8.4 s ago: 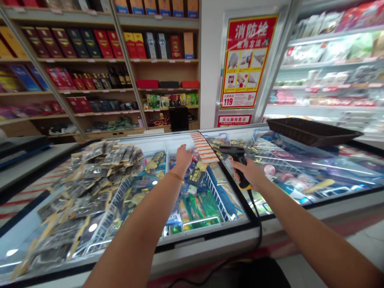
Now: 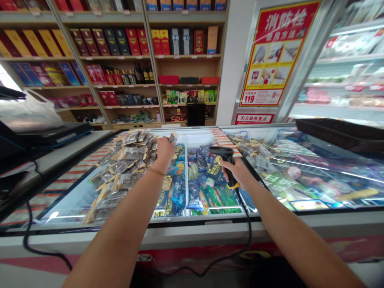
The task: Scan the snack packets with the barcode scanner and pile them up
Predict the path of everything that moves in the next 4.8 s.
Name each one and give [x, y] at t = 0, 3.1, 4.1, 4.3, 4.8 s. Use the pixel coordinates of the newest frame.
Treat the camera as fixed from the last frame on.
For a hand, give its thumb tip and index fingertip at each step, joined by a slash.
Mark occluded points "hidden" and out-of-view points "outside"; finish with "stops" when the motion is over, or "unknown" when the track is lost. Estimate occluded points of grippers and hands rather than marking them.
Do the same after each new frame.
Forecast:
black and yellow barcode scanner: [227, 162] [243, 160] [254, 153] [238, 152] [231, 161]
clear snack packet with tan edges: [172, 139] [200, 148] hidden hidden hidden
left hand: [173, 143]/[171, 141] [200, 146]/[197, 148] unknown
right hand: [217, 162]/[222, 163] [232, 160]/[239, 162] [245, 152]/[252, 154] [228, 153]/[235, 154] [222, 161]/[228, 162]

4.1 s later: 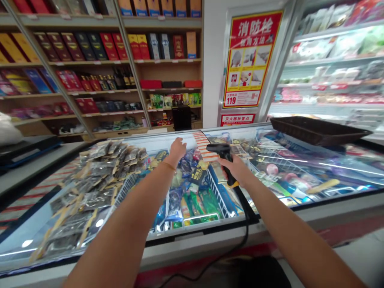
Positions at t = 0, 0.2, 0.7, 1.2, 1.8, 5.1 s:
black and yellow barcode scanner: [225, 159] [208, 160] [204, 169] [205, 168] [203, 170] [199, 168]
right hand: [216, 159]/[223, 160] [199, 162]/[207, 162] [195, 170]/[202, 169] [194, 170]/[203, 169] [193, 175]/[201, 174] [190, 170]/[197, 169]

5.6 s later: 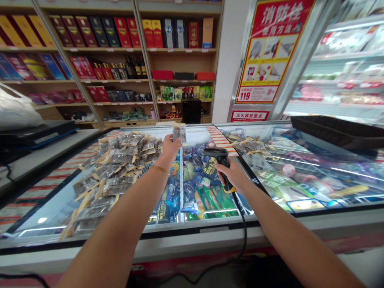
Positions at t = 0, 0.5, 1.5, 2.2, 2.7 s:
black and yellow barcode scanner: [221, 163] [218, 165] [219, 164] [299, 154] [268, 152]
clear snack packet with tan edges: [161, 138] [188, 144] [189, 145] [245, 138] hidden
right hand: [212, 165]/[217, 164] [209, 170]/[217, 169] [211, 168]/[217, 168] [284, 152]/[291, 154] [256, 150]/[263, 152]

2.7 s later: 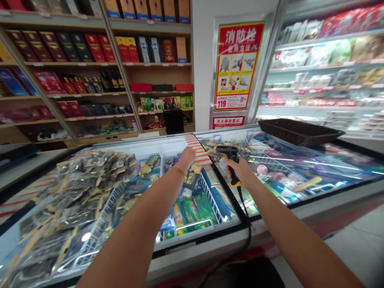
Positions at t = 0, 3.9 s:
black and yellow barcode scanner: [232, 160] [239, 156]
right hand: [221, 159]/[228, 160] [229, 155]/[235, 156]

